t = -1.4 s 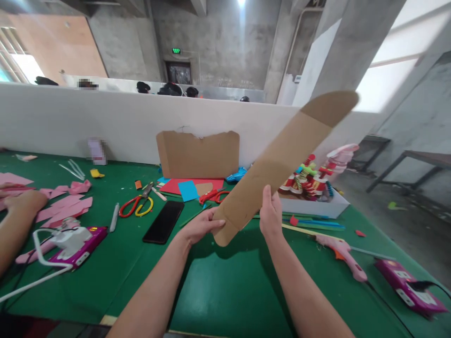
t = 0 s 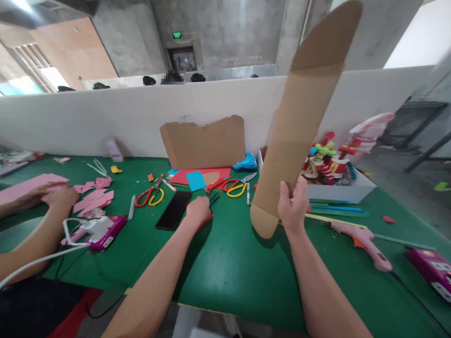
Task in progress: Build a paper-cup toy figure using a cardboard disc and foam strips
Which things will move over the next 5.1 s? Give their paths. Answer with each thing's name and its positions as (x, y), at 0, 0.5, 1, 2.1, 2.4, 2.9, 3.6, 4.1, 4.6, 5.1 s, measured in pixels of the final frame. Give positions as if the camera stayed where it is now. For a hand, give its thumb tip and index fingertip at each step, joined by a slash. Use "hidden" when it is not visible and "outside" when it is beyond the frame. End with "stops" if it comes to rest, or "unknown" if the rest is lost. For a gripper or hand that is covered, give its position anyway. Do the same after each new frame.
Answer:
long brown cardboard strip: (300, 127) (326, 118) (314, 129) (371, 166) (370, 215) (359, 207) (341, 198) (340, 196) (342, 197) (340, 193)
large red and yellow scissors: (238, 185) (238, 185) (238, 185) (212, 185) (236, 202) (241, 206) (242, 202) (239, 200) (240, 199) (236, 197)
blue foam strip: (221, 219) (235, 227) (256, 243) (262, 231) stops
short red foam strip: (209, 219) hidden hidden (222, 230) hidden hidden hidden hidden hidden hidden
thin green strip: (214, 200) hidden hidden (250, 199) stops
left hand: (206, 207)/(205, 204) (238, 204)/(240, 202) (243, 230)/(247, 232) (226, 190)/(226, 189) (237, 216)/(240, 215) (239, 219)/(240, 215) (245, 208)/(242, 209) (246, 207)/(242, 210) (246, 206)/(241, 210) (244, 203)/(239, 208)
right hand: (283, 182)/(288, 173) (291, 182)/(296, 173) (286, 184)/(290, 176) (286, 181)/(291, 184) (292, 180)/(287, 186) (280, 182)/(279, 187) (275, 182)/(277, 186) (268, 184)/(268, 193) (269, 185)/(269, 193) (264, 187)/(265, 198)

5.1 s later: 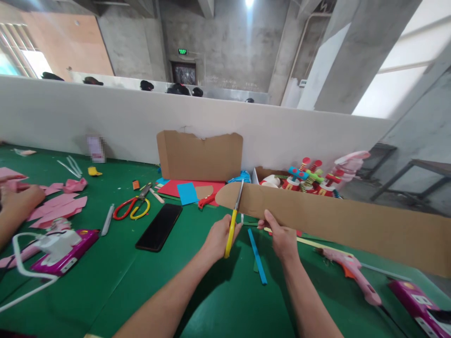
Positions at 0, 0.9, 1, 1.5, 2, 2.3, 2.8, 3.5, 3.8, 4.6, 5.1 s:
long brown cardboard strip: (333, 221) (333, 219) (332, 217) (337, 217) (363, 243) (359, 243) (354, 238) (354, 239) (355, 238) (361, 249) (354, 245)
large red and yellow scissors: (234, 218) (234, 217) (233, 215) (230, 215) (240, 224) (251, 238) (248, 235) (247, 232) (248, 231) (247, 231) (243, 229)
left hand: (240, 224)/(234, 228) (241, 221)/(234, 228) (238, 220)/(232, 227) (238, 219)/(230, 225) (242, 222)/(241, 234) (245, 248)/(246, 245) (245, 243)/(245, 239) (244, 241)/(243, 236) (245, 238)/(241, 235) (245, 240)/(243, 239) (244, 235)/(240, 233)
right hand: (264, 209)/(264, 221) (263, 210)/(264, 222) (267, 209)/(266, 216) (272, 207)/(273, 210) (294, 203)/(296, 204) (291, 205)/(291, 206) (276, 207)/(273, 213) (276, 207)/(274, 211) (274, 207)/(272, 213) (270, 208)/(265, 223) (262, 210)/(258, 225)

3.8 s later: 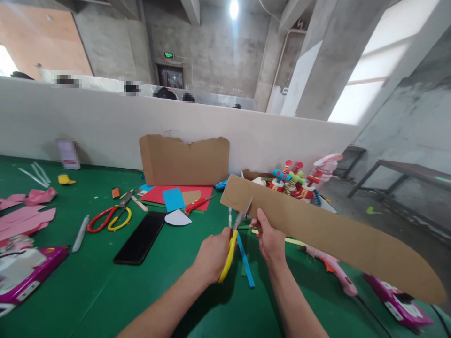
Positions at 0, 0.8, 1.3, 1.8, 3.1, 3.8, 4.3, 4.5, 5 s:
long brown cardboard strip: (330, 234) (334, 244) (327, 241) (330, 242) hidden (266, 189) (212, 172) (194, 171) (187, 178)
large red and yellow scissors: (235, 235) (233, 235) (230, 233) (230, 232) (229, 228) (204, 206) (184, 163) (174, 162) (179, 174)
left hand: (232, 242)/(228, 239) (232, 244)/(230, 243) (231, 238)/(227, 237) (228, 240)/(226, 237) (233, 235)/(230, 237) (221, 219)/(214, 212) (175, 174)/(177, 166) (166, 169)/(166, 163) (172, 181)/(171, 175)
right hand: (259, 209)/(257, 215) (254, 210)/(250, 225) (247, 213)/(244, 228) (247, 212)/(245, 228) unknown

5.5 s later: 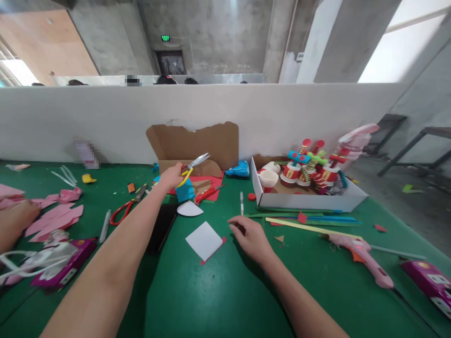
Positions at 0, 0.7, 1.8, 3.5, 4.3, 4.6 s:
long brown cardboard strip: (192, 169) (182, 169) stops
large red and yellow scissors: (190, 169) (206, 140) (236, 153) (241, 158) (212, 166) (187, 182)
left hand: (183, 176)/(183, 171) (200, 146)/(199, 139) (231, 157)/(231, 151) (233, 159)/(240, 154) (209, 175)/(205, 172) (204, 187)/(198, 186)
right hand: (232, 226)/(227, 225) (231, 230)/(226, 235) (235, 212)/(232, 215) (237, 182)/(234, 181) (226, 218)/(225, 219) (224, 237)/(220, 240)

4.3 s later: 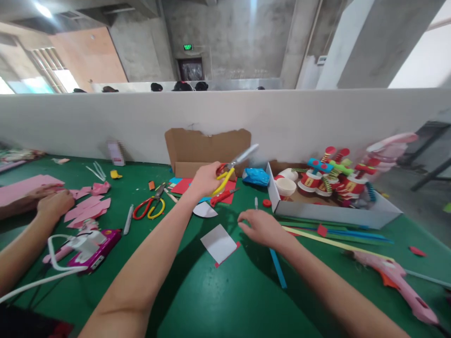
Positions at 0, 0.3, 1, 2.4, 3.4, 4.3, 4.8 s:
large red and yellow scissors: (230, 170) (206, 185) (211, 196) (210, 201) (201, 200) (231, 203) (250, 199)
cardboard square with white back: (218, 243) (218, 243) (218, 243) (234, 211) (223, 202) (300, 210) (291, 213)
left hand: (227, 179)/(222, 176) (222, 190)/(217, 189) (216, 203)/(212, 200) (228, 210)/(220, 206) (220, 203)/(211, 201) (235, 212)/(229, 211) (246, 209)/(244, 205)
right hand: (241, 223)/(239, 224) (239, 243)/(234, 244) (221, 248)/(227, 236) (278, 216)/(276, 223) (255, 220)/(249, 219) (299, 216)/(299, 208) (295, 219)/(293, 209)

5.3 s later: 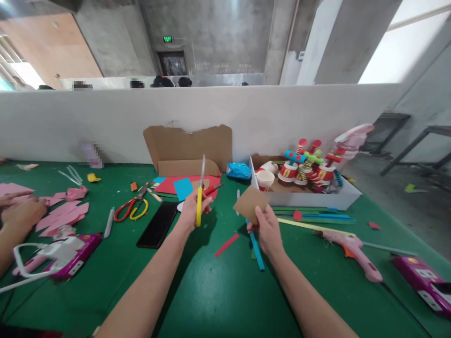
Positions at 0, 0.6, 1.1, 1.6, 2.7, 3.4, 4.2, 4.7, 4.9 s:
large red and yellow scissors: (201, 191) (202, 200) (178, 196) (176, 196) (174, 195) (177, 195) (177, 195) (178, 196) (195, 201)
cardboard square with white back: (252, 205) (229, 214) (210, 192) (208, 193) (205, 192) (207, 194) (206, 192) (212, 196) (228, 212)
blue foam strip: (256, 250) (256, 250) (253, 243) (252, 222) (245, 226) (247, 217) (262, 226) stops
left hand: (215, 197)/(206, 198) (218, 209)/(210, 206) (200, 197)/(190, 196) (198, 196)/(189, 196) (194, 194)/(186, 195) (197, 195)/(188, 196) (195, 195)/(188, 195) (199, 197)/(193, 197) (215, 206)/(209, 204)
right hand: (255, 206)/(254, 207) (246, 209)/(243, 215) (252, 236)/(260, 240) (260, 230)/(261, 227) (233, 258)/(239, 237) (250, 228)/(247, 228) (233, 290)/(237, 256) (226, 224)/(224, 212) (236, 218)/(235, 207)

